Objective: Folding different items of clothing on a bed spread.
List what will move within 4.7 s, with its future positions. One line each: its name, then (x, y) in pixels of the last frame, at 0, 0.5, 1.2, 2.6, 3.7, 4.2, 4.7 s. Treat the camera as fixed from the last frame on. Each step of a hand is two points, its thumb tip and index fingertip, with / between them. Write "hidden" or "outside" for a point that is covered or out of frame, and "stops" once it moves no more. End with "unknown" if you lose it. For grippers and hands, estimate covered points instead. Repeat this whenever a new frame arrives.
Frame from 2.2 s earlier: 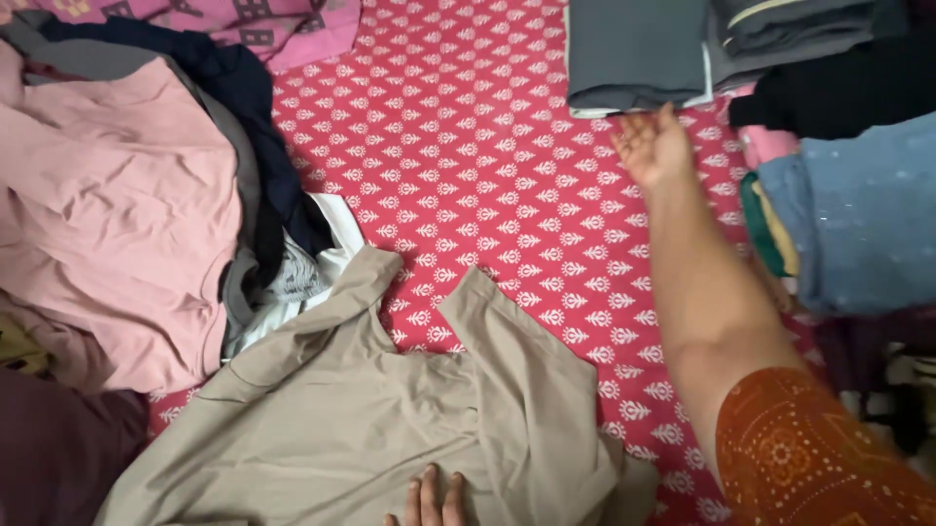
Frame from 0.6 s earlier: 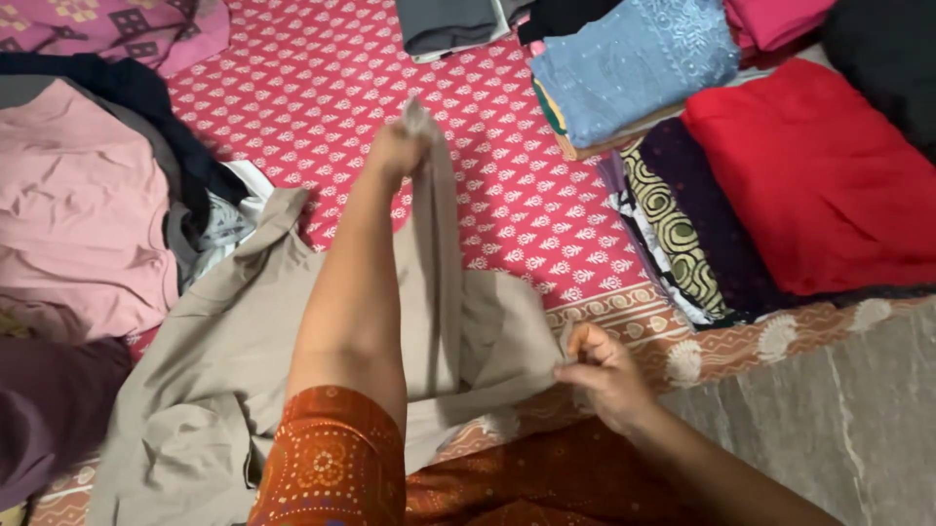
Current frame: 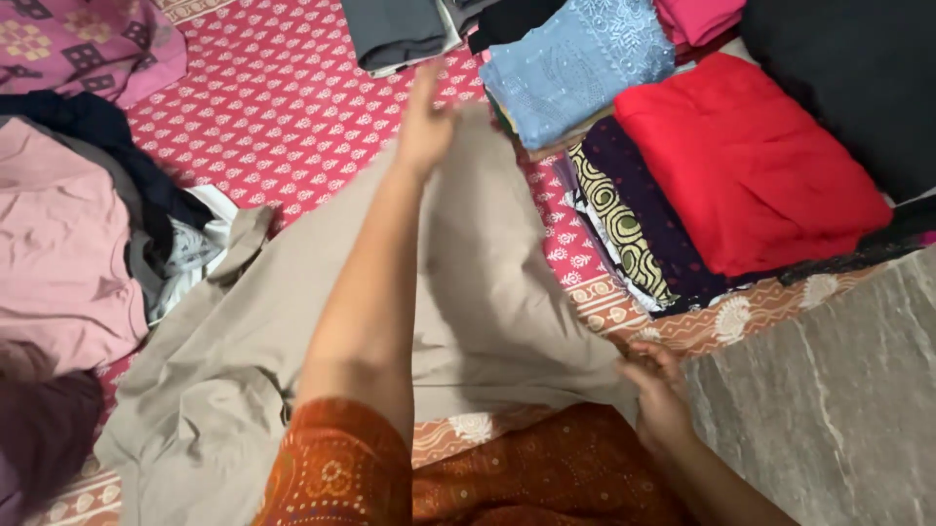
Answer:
beige printed T-shirt: (424, 314) (379, 291) (387, 285) (380, 265) (354, 277) (369, 295) (369, 331)
left hand: (450, 111)/(439, 64) (370, 380)/(332, 352) (254, 444)/(191, 456) (184, 485)/(180, 495) outside outside (316, 313)/(296, 296)
right hand: (620, 368)/(631, 344) (610, 315)/(607, 303) (673, 293)/(667, 273) (592, 243)/(598, 209) (609, 196)/(612, 201) (614, 285)/(621, 278) (566, 253)/(570, 246)

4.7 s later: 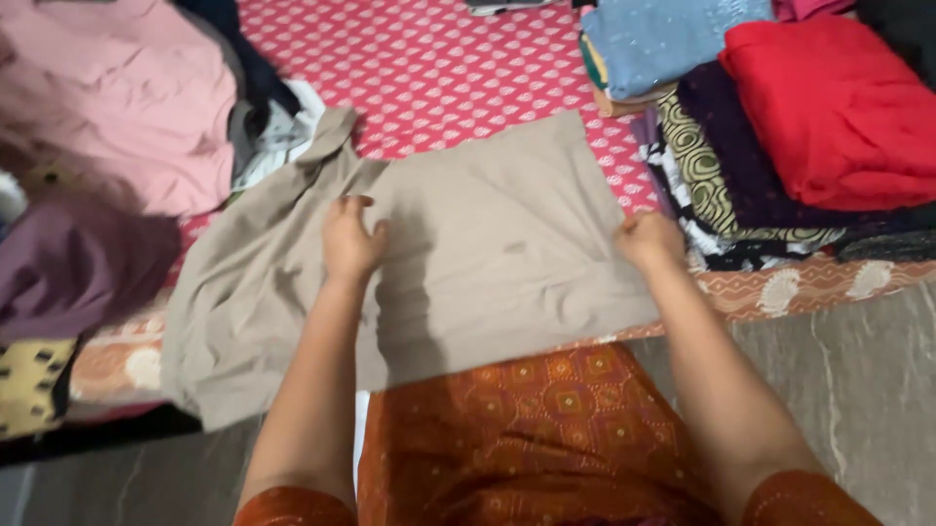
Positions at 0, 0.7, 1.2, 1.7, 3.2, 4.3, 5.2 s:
beige printed T-shirt: (417, 263) (394, 254) (398, 234) (390, 253) (456, 248) (445, 256) (445, 252)
left hand: (382, 224)/(368, 204) (539, 143)/(534, 126) (542, 129)/(541, 107) (411, 277)/(406, 263) (226, 326)/(223, 322) (237, 341)/(232, 354) (273, 318)/(250, 297)
right hand: (619, 228)/(624, 224) (613, 242)/(631, 217) (611, 263)/(605, 241) (617, 277)/(620, 268) (347, 257)/(332, 241) (363, 323)/(361, 303) (363, 348)/(351, 325)

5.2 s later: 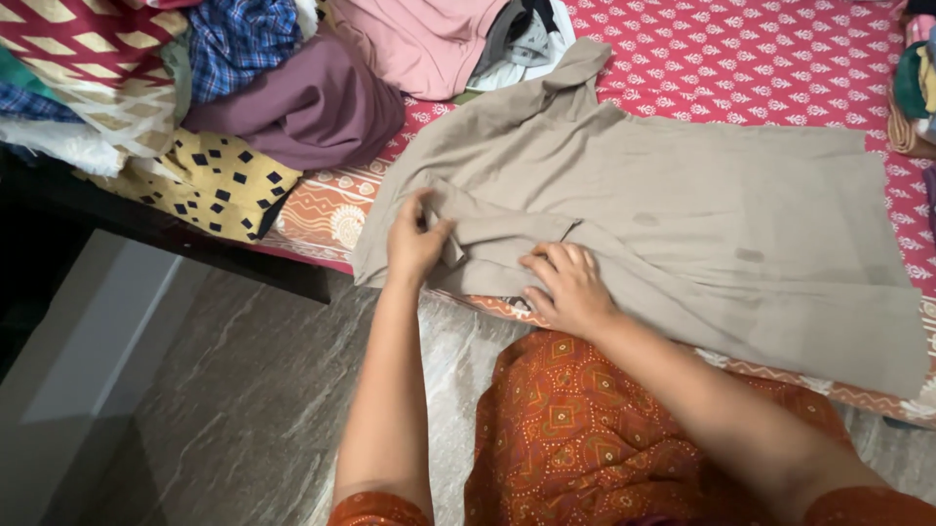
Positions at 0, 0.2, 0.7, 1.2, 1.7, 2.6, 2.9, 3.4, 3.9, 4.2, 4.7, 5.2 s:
beige printed T-shirt: (636, 226) (637, 227) (635, 226) (633, 221) (616, 208) (612, 210) (627, 213) (620, 209) (621, 203) (627, 213) stops
left hand: (443, 222)/(431, 194) (437, 232)/(443, 198) (431, 226)/(423, 191) (412, 216)/(402, 205) (385, 209)/(376, 197) (407, 197)/(385, 168) (490, 243)/(467, 204) (369, 251)/(381, 262) (345, 229)/(339, 220) (436, 219)/(411, 200) (524, 225)/(497, 189) (508, 168)/(481, 161)
right hand: (527, 285)/(526, 259) (527, 270)/(521, 250) (545, 291)/(538, 282) (742, 295)/(738, 274) (827, 316)/(835, 298) (827, 264)/(848, 241) (682, 278)/(704, 240) (841, 316)/(908, 319) (896, 321)/(910, 324) (819, 295)/(847, 274) (747, 264)/(781, 230) (803, 216)/(822, 205)

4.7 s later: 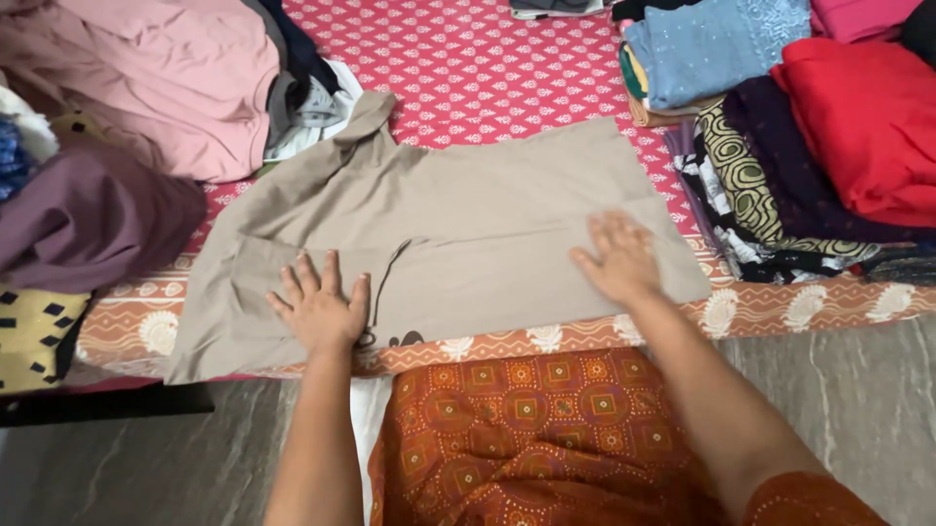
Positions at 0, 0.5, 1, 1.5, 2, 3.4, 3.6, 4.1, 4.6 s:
beige printed T-shirt: (446, 245) (446, 245) (439, 255) (444, 261) (445, 273) (453, 268) (453, 268) (472, 262) (482, 268)
left hand: (364, 279)/(330, 251) (335, 229)/(309, 229) (327, 151)/(317, 141) (246, 264)/(234, 246) (260, 312)/(247, 291) (373, 275)/(345, 250) (282, 303)/(250, 296) (279, 242)/(254, 244) (202, 224)/(218, 231)
right hand: (573, 252)/(594, 213) (610, 195)/(623, 181) (592, 153)/(584, 139) (662, 218)/(659, 208) (672, 239)/(664, 236) (624, 232)/(646, 207) (591, 242)/(598, 228) (354, 277)/(359, 250) (362, 278)/(367, 263)

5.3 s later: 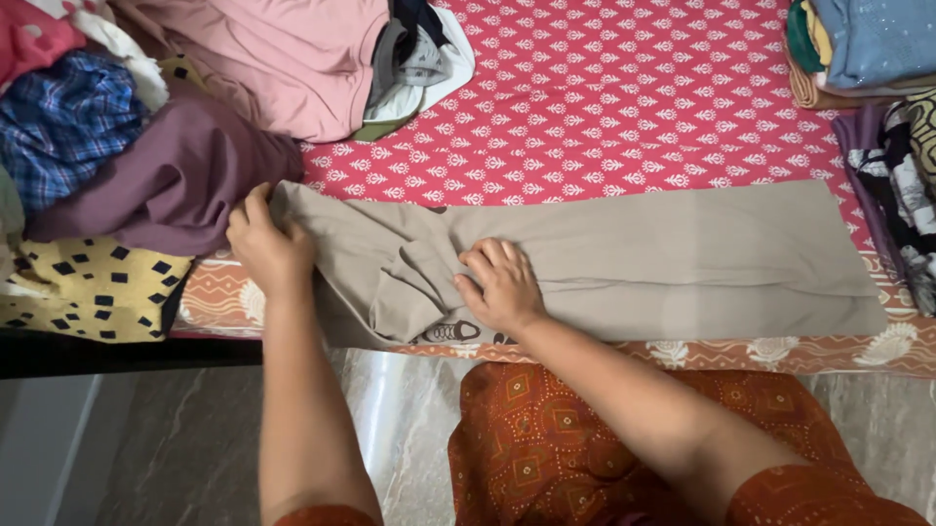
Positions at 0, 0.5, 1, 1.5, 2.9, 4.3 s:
beige printed T-shirt: (570, 266) (584, 270) (582, 269) (589, 271) (570, 268) hidden
left hand: (284, 220)/(273, 195) (355, 307)/(373, 281) (364, 335)/(368, 312) (346, 264)/(352, 262) (406, 262)/(378, 229) (648, 322)/(624, 273)
right hand: (458, 279)/(463, 260) (451, 267)/(457, 244) (480, 293)/(473, 279) (476, 229)/(478, 214) (566, 272)/(575, 228) unknown

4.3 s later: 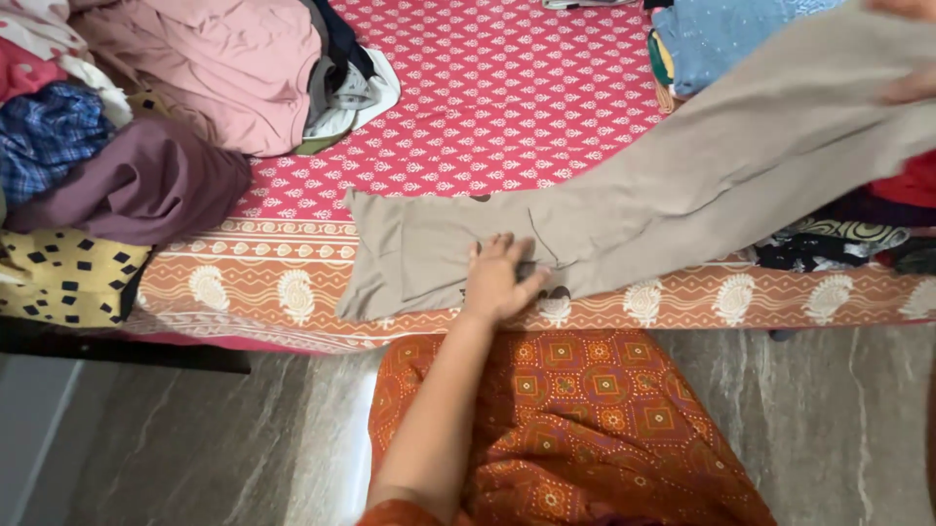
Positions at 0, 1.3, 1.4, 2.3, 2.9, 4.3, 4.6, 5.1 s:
beige printed T-shirt: hidden (484, 247) (483, 243) (467, 244) (476, 232) (464, 258) (469, 252) (474, 264)
left hand: (541, 273)/(524, 238) (380, 267)/(360, 237) (376, 269)/(376, 233) (427, 222)/(400, 202) (516, 227)/(490, 194) (418, 235)/(407, 243) (413, 232)/(404, 238) (417, 243)/(407, 251)

